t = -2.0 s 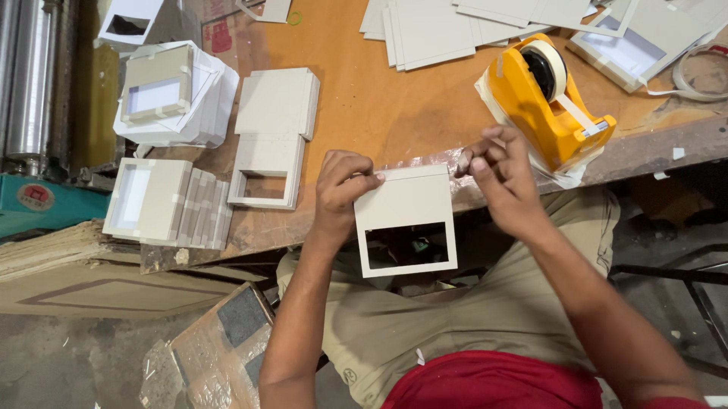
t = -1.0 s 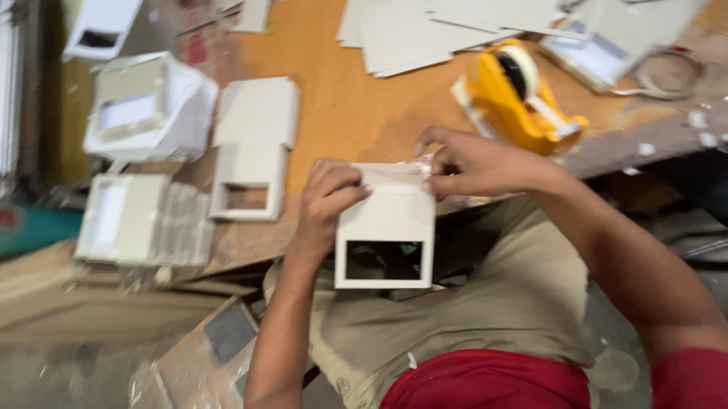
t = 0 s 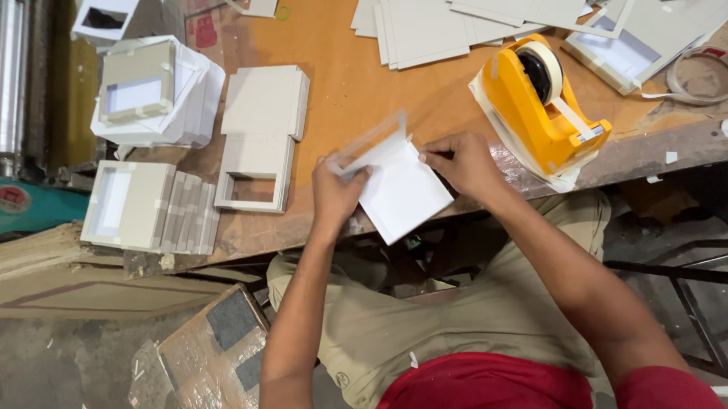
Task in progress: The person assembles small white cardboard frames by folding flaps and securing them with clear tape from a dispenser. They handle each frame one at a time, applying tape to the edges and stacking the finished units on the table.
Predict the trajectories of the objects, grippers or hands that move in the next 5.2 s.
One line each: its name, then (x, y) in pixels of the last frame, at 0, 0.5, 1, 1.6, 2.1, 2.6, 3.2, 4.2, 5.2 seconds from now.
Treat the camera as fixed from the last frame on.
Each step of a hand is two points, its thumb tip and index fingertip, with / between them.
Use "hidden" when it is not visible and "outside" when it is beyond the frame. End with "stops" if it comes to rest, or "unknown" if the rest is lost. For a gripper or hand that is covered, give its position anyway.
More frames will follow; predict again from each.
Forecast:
white cardboard box frame with window lid: (396, 182) (395, 180) (395, 182) (397, 182) (397, 181) (398, 177) (398, 173) (397, 172) (426, 142)
small piece of tape: hidden hidden hidden hidden hidden hidden hidden (622, 174) (471, 179)
left hand: (368, 169)/(357, 163) (370, 172)/(365, 165) (371, 173)/(369, 170) (373, 174)/(370, 172) (371, 173)/(371, 171) (367, 167)/(359, 160) (369, 169)/(365, 168) (369, 167)/(358, 155) (393, 155)/(399, 151)
right hand: (424, 158)/(425, 150) (417, 153)/(419, 147) (416, 155)/(426, 126) (416, 156)/(413, 141) (417, 152)/(418, 144) (479, 142)/(493, 131) (590, 109)/(598, 114) (622, 182)/(650, 191) (470, 210)/(499, 175)

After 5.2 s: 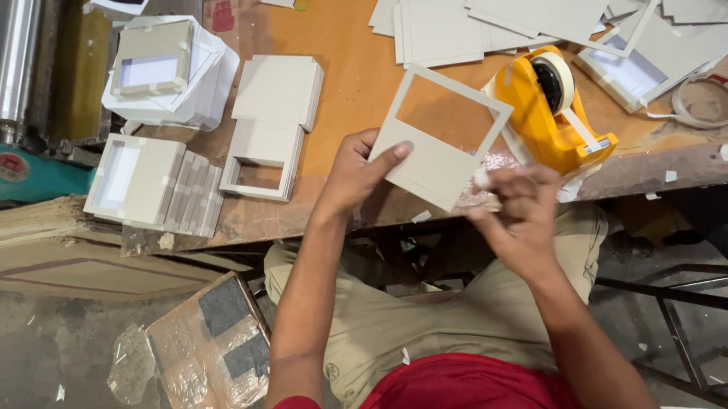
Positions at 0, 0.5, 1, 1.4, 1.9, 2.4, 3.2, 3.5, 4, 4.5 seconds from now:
white cardboard box frame with window lid: (440, 139) (444, 145) (445, 147) (453, 148) (391, 170) (420, 161) (432, 189) (446, 185) (445, 192) (456, 189)
small piece of tape: (481, 178) (471, 215) (467, 215) (467, 214) hidden hidden hidden hidden hidden hidden
left hand: (406, 148)/(412, 145) (419, 158)/(418, 162) (420, 164)/(418, 169) (426, 174)/(422, 175) (421, 187)/(412, 193) (443, 197)/(454, 174) (443, 161)/(431, 150) (430, 162)/(439, 153) (433, 159)/(437, 167) (422, 167)/(433, 166)
right hand: (477, 210)/(509, 176) (478, 220)/(510, 185) (474, 222)/(498, 183) (473, 216)/(496, 178) (480, 201)/(501, 175) (471, 190)/(465, 160) (450, 218)/(482, 158) (460, 213)/(488, 158) (472, 212)/(478, 139) (472, 203)/(475, 139)

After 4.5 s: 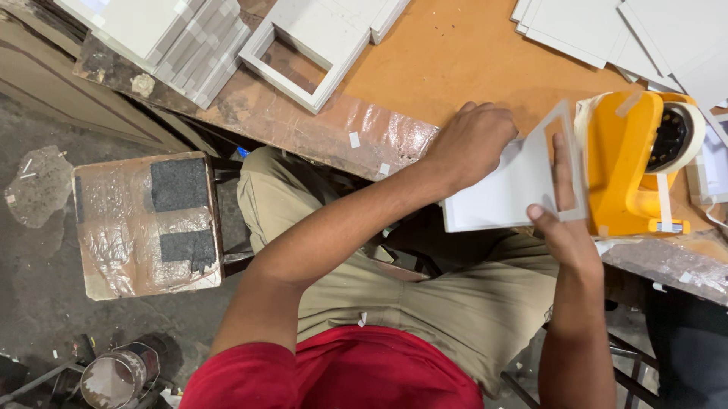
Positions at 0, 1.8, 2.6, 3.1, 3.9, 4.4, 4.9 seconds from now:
white cardboard box frame with window lid: (510, 182) (502, 171) (503, 171) (488, 189) (482, 180) (493, 158) (493, 158)
left hand: (487, 139)/(498, 145) (524, 134)/(521, 137) (511, 138)/(512, 132) (445, 129)/(454, 115) (428, 151)/(438, 139) (420, 147)/(427, 134) (422, 147)/(430, 136)
right hand: (524, 206)/(560, 139) (504, 172)/(527, 115) (513, 161)/(532, 125) (572, 168)/(577, 142) (464, 232)/(548, 181) (654, 222)/(682, 213) (687, 212)/(685, 215)

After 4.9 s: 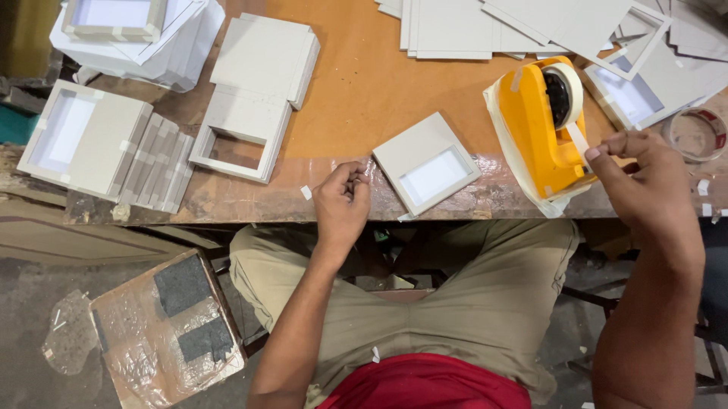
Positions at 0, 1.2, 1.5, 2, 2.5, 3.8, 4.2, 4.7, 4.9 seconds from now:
small piece of tape: hidden (478, 202) (463, 192) (454, 189) (454, 187) (455, 190) (454, 194) stops
left hand: (359, 179)/(363, 168) (448, 204)/(442, 190) (447, 203)/(442, 192) (447, 203)/(441, 194) (448, 202)/(441, 195) (446, 196)/(444, 194) (449, 195)/(444, 195) (440, 209)/(437, 198) (439, 213)/(436, 201)
right hand: (597, 150)/(601, 153) (488, 210)/(510, 195) (469, 196)/(488, 188) (461, 193)/(479, 190) (461, 189)/(479, 193) (460, 192)/(475, 189) (461, 200)/(479, 198) (457, 199)/(478, 201) (460, 202)/(483, 205)

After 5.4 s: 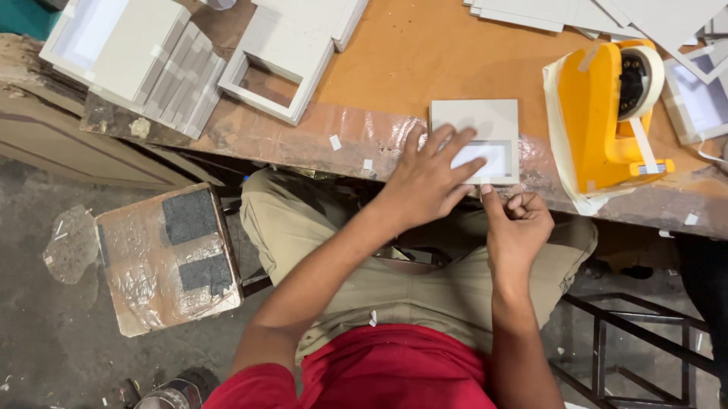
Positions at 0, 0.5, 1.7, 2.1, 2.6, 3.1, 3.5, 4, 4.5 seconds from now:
white cardboard box frame with window lid: (474, 142) (477, 143) (471, 238) (485, 124) (465, 126) (458, 122) (458, 126) (462, 124) (464, 123)
small piece of tape: (485, 182) (485, 183) (468, 283) hidden hidden hidden hidden hidden hidden
small piece of tape: hidden hidden hidden hidden hidden hidden (639, 188) (514, 198) (481, 161)
left hand: (466, 190)/(483, 158) (463, 195)/(499, 106) (437, 293)/(488, 196) (445, 185)/(506, 146) (430, 163)/(444, 138) (464, 161)/(453, 138) (478, 171)/(465, 148) (474, 170)/(469, 159) (470, 170)/(468, 160)
right hand: (489, 186)/(509, 207) (489, 189)/(508, 205) (545, 222)/(521, 201) (486, 174)/(497, 148) (621, 172)/(634, 169) (668, 142)/(675, 138) (657, 199)/(689, 211) (529, 207)/(550, 205) (485, 165)/(506, 172)

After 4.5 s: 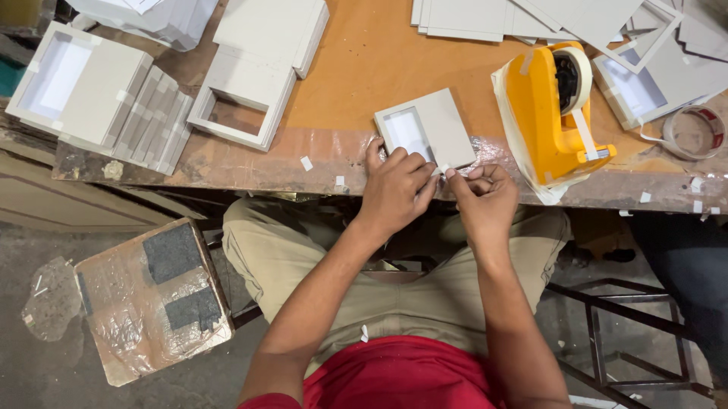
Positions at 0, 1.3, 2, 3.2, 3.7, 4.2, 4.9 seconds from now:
white cardboard box frame with window lid: (425, 136) (425, 136) (426, 136) (462, 193) (427, 164) (409, 150) (411, 148)
small piece of tape: (446, 169) (442, 165) (444, 166) (468, 232) hidden hidden hidden
left hand: (436, 179)/(433, 170) (427, 183)/(428, 101) (426, 186)/(425, 102) (454, 256)/(429, 155) (373, 190)/(422, 138) (406, 164)/(397, 136) (404, 162)/(395, 134)
right hand: (451, 172)/(470, 178) (445, 164)/(462, 177) (446, 165)/(464, 175) (461, 204)/(469, 190) (454, 186)/(451, 170) (605, 148)/(620, 146) (618, 152)/(640, 143)

